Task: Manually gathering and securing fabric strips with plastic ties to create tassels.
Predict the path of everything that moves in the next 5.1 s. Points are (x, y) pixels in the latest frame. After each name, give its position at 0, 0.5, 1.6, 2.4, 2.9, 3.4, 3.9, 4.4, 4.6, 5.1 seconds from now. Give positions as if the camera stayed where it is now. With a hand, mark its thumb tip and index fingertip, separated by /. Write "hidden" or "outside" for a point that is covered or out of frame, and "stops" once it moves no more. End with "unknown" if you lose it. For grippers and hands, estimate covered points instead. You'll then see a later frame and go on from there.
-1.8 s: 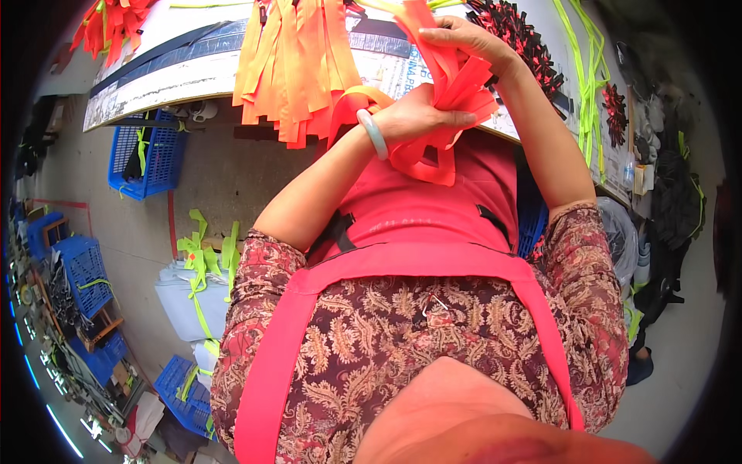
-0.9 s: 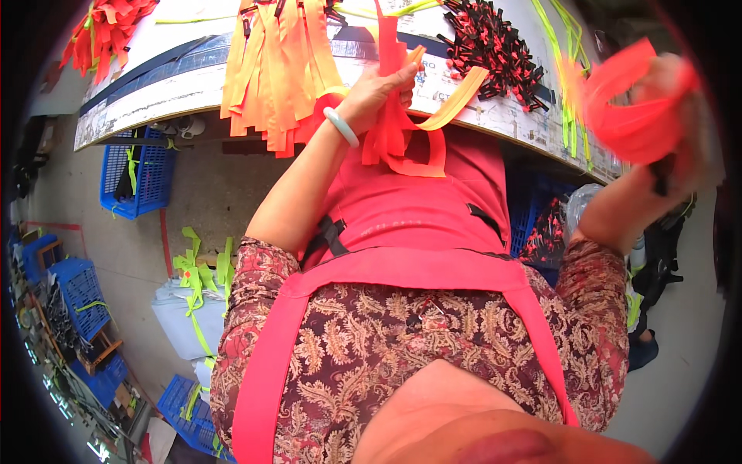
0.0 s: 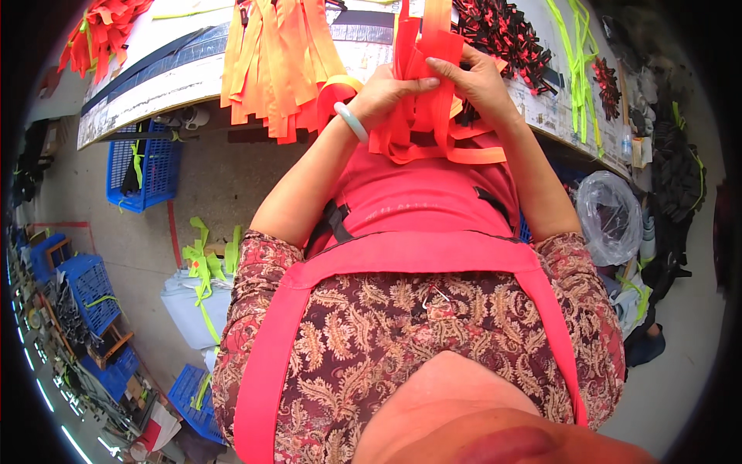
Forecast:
bundle of orange fabric strips: (415, 93) (406, 97) (418, 95) (423, 106) (421, 104) (421, 108) (411, 106) (490, 94) (437, 107) (393, 61)
handful of black zipper pulls: (468, 114) (478, 140) (590, 96) (477, 68) (474, 79) (497, 90) (496, 96) (546, 97) (478, 95) (457, 155)
left hand: (436, 81)/(436, 73) (408, 58)/(414, 54) (441, 90)/(445, 86) (451, 102)/(447, 100) (450, 93)/(450, 85) (447, 92)/(447, 81) (439, 61)/(441, 61) (602, 50)/(565, 15) (536, 35)/(506, 28) outside
right hand: (434, 58)/(425, 49) (427, 96)/(421, 98) (598, 29)/(586, 41) (436, 10)/(427, 14) (430, 32)/(421, 38) (427, 41)/(422, 27) (428, 62)/(417, 41) (497, 29)/outside (423, 63)/(422, 45) (406, 133)/(404, 124)

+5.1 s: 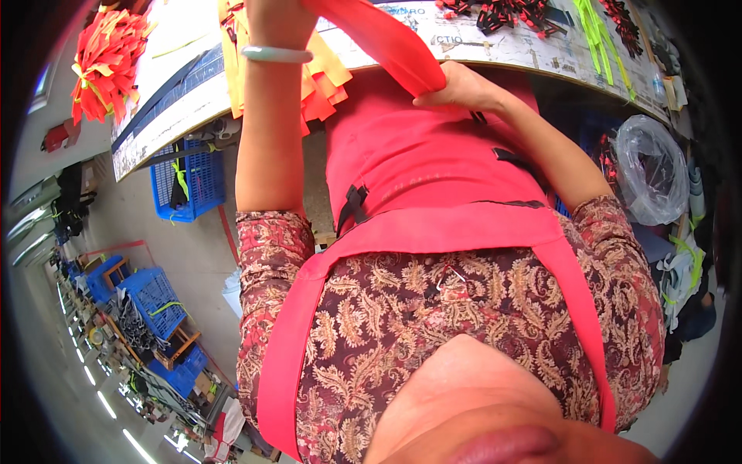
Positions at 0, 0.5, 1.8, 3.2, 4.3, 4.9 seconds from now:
bundle of orange fabric strips: (377, 37) (245, 91) (186, 222) (339, 128) (369, 125) (369, 118)
left hand: outside (143, 12)/(148, 26) (146, 185)/(152, 146) (360, 93)/(351, 88) (399, 97)/(388, 91) (401, 100)/(393, 94)
right hand: (418, 103)/(417, 94) (423, 112)/(423, 111) (467, 7)/(463, 6) (360, 67)/(365, 70) (392, 89)/(392, 96) (406, 96)/(394, 91)

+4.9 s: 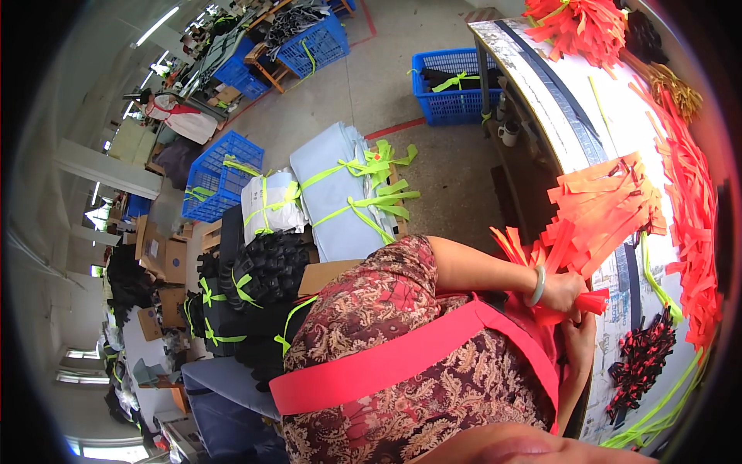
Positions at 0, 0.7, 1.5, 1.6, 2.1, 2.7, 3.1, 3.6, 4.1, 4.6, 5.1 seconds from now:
bundle of orange fabric strips: (559, 296) (556, 290) (555, 301) (556, 305) (556, 305) (591, 262) (567, 291) (563, 294) (569, 291) (579, 291) (581, 294)
handful of black zipper pulls: hidden hidden (572, 351) (575, 352) (577, 347) (585, 355) (586, 353) (585, 352) (587, 350) (575, 359) (572, 361)
left hand: (573, 320)/(576, 313) (577, 305)/(575, 304) (574, 325)/(578, 327) (570, 328)/(574, 330) (561, 334)/(562, 335) (606, 278)/(608, 277) (583, 315)/(582, 317) (582, 319)/(580, 321) (586, 307)/(587, 305) (585, 313)/(586, 316) (586, 313)/(586, 316)
right hand: (568, 318)/(572, 309) (586, 320)/(579, 313) (598, 311)/(590, 303) (609, 316)/(603, 305) (602, 318)/(597, 308) (612, 320)/(607, 314) (613, 319)/(608, 314) (609, 315)/(604, 311) (610, 316)/(604, 312) (603, 322)/(593, 315) (595, 318)/(591, 314)

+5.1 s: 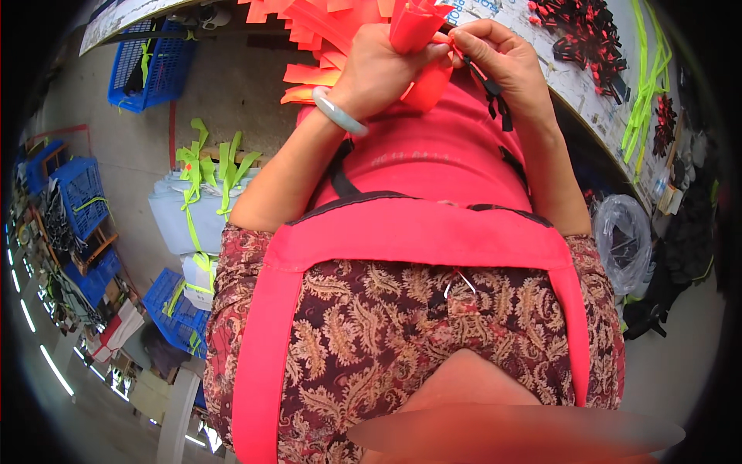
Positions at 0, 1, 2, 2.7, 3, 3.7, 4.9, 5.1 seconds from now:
bundle of orange fabric strips: (406, 37) (393, 38) (375, 27) (376, 31) (380, 33) (386, 40) (396, 42) (398, 41)
handful of black zipper pulls: (499, 107) (478, 113) (493, 128) (485, 125) (469, 118) (474, 71) (465, 120) (466, 122)
single orange fabric strip: (429, 84) (421, 84) (393, 68) (394, 74) (408, 59) (418, 54) (414, 65) (420, 59)
black zipper pull with orange slider: (473, 70) (456, 80) (439, 74) (436, 84) (443, 77) (430, 79) (428, 88) (429, 85)
left hand: (442, 47)/(448, 47) (432, 44)/(432, 40) (423, 30)/(427, 33) (428, 40)/(428, 51) (426, 53)/(424, 46) (427, 53)/(431, 40) (418, 55)/(431, 49) (423, 55)/(435, 48)
right hand: (462, 36)/(452, 37) (448, 36)/(441, 40) (452, 51)/(445, 52) (447, 55)/(442, 54) (454, 47)/(450, 33) (434, 58)/(435, 39) (430, 65)/(429, 48) (435, 59)/(434, 43)

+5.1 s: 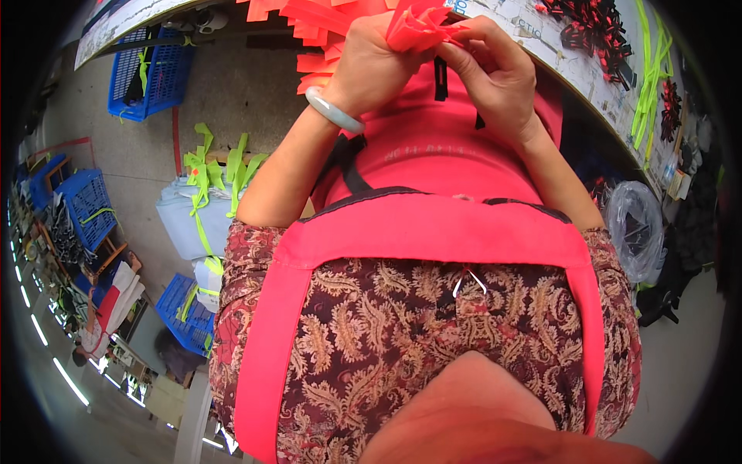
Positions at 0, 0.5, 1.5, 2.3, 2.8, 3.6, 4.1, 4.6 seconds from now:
bundle of orange fabric strips: (406, 35) (389, 33) (263, 64) (322, 43) (292, 31) (330, 27) (348, 32) (371, 38)
handful of black zipper pulls: (480, 116) (491, 123) outside hidden hidden hidden hidden hidden
single orange fabric strip: (429, 52) (424, 55) outside hidden hidden hidden hidden hidden
black zipper pull with orange slider: (441, 79) (443, 84) outside hidden hidden hidden hidden hidden
single orange fabric strip: hidden hidden (321, 36) (340, 20) (352, 10) (366, 60) (377, 52) (404, 53)
left hand: (432, 48)/(444, 40) (435, 53)/(438, 47) (303, 40)/(305, 41) (361, 32)/(362, 34) (324, 10)/(326, 27) (375, 27)/(369, 13) (382, 22)/(371, 17) (401, 35)/(391, 30)

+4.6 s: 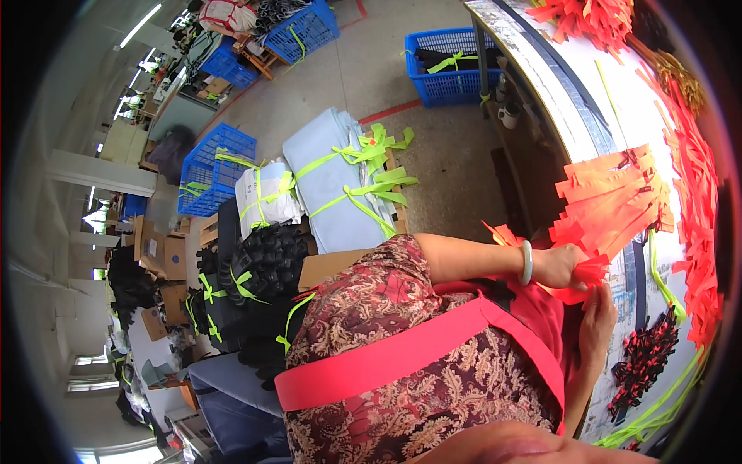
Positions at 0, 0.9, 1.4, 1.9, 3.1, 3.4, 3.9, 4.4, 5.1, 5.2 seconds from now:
bundle of orange fabric strips: (575, 274) (561, 298) (576, 275) (581, 268) (577, 284) (577, 291) (576, 291) (573, 282) stops
handful of black zipper pulls: hidden hidden (567, 336) (567, 354) (571, 349) (569, 352) (566, 354) (562, 349) stops
single orange fabric strip: (573, 295) (563, 298) (557, 300) (562, 296) (563, 310) (562, 312) (558, 311) (555, 306) stops
black zipper pull with orange slider: hidden hidden (591, 309) (580, 302) (578, 323) (575, 327) (571, 329) (571, 320) stops
left hand: (583, 289)/(583, 282) (567, 318)/(576, 312) (579, 298)/(579, 299) (586, 289)/(587, 288) (583, 303)/(586, 303) (583, 307)/(584, 309) (576, 313)/(581, 312) (579, 304)/(581, 303) stops
right hand: (594, 289)/(592, 293) (593, 325)/(589, 320) (590, 308)/(580, 297) (580, 312)/(570, 310) (595, 312)/(591, 301) (592, 313)/(588, 306) (590, 313)/(585, 308) (588, 308)/(583, 304) stops

